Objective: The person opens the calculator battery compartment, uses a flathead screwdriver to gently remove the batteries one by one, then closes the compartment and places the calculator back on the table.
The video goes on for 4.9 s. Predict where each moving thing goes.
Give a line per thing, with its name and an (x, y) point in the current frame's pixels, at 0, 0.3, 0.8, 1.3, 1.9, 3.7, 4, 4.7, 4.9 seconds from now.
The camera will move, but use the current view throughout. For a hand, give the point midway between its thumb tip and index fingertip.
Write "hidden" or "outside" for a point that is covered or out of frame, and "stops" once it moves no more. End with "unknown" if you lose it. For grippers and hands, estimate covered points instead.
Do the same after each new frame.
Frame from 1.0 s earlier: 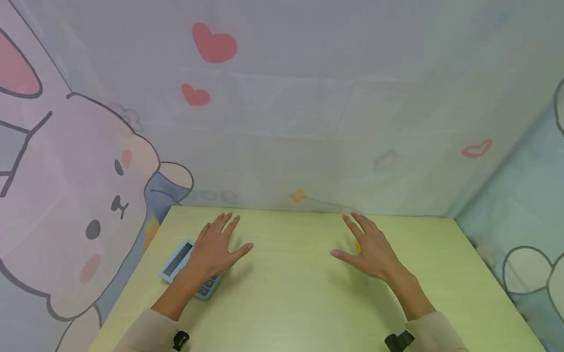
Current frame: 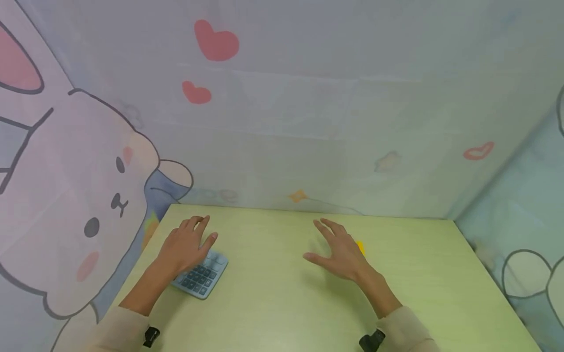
left hand: (215, 223) (208, 219) (192, 224) (183, 235) (179, 242) (180, 242) unknown
right hand: (306, 234) (298, 236) (280, 241) (260, 246) (239, 253) (228, 253) (227, 255) (234, 254) unknown

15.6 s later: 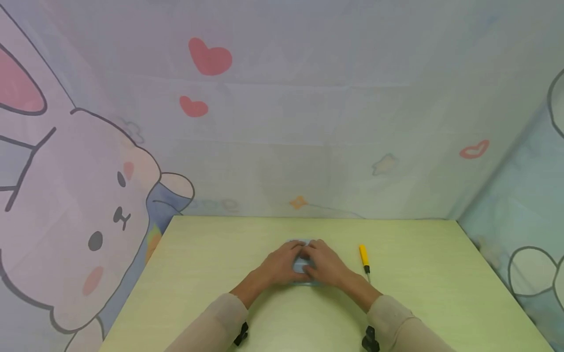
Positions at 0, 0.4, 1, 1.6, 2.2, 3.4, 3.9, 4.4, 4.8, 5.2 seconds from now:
light blue battery cover: hidden hidden hidden (301, 263) (302, 261) hidden hidden (327, 259) (332, 258) (336, 261)
right hand: (299, 256) (300, 256) (299, 256) (300, 258) (301, 256) (308, 254) (313, 253) (320, 254) (326, 255) (332, 258)

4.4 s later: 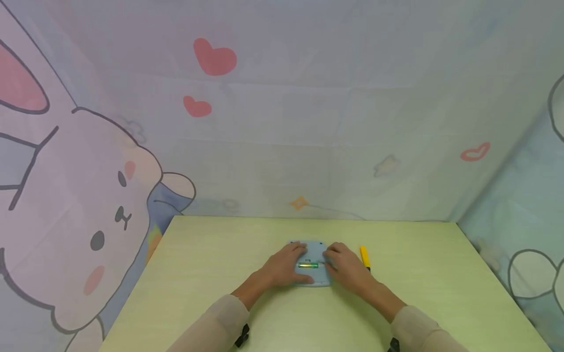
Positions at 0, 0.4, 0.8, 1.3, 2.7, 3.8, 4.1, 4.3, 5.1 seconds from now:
light blue battery cover: (327, 260) (333, 260) (337, 262) (338, 265) (338, 270) stops
right hand: (320, 255) (327, 256) (332, 259) (334, 262) (334, 265) (339, 257) (341, 255) (344, 253) (354, 253)

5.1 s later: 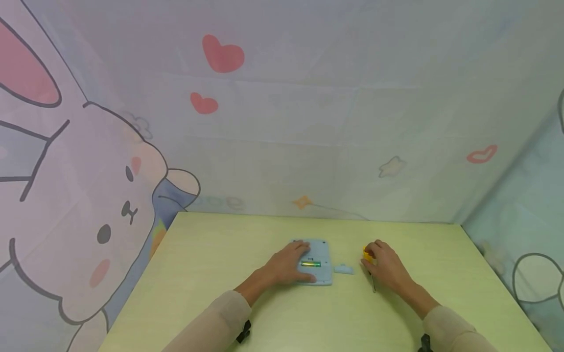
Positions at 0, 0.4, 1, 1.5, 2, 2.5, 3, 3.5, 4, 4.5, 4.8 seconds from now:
yellow-handled screwdriver: (370, 266) (372, 266) (373, 264) (372, 264) (370, 256) (361, 252) (354, 250) (348, 248) (346, 244) (343, 243) (340, 244)
right hand: (357, 253) (360, 256) (361, 258) (360, 256) (358, 246) (351, 240) (346, 239) (343, 238) (340, 234) (337, 233) (334, 235)

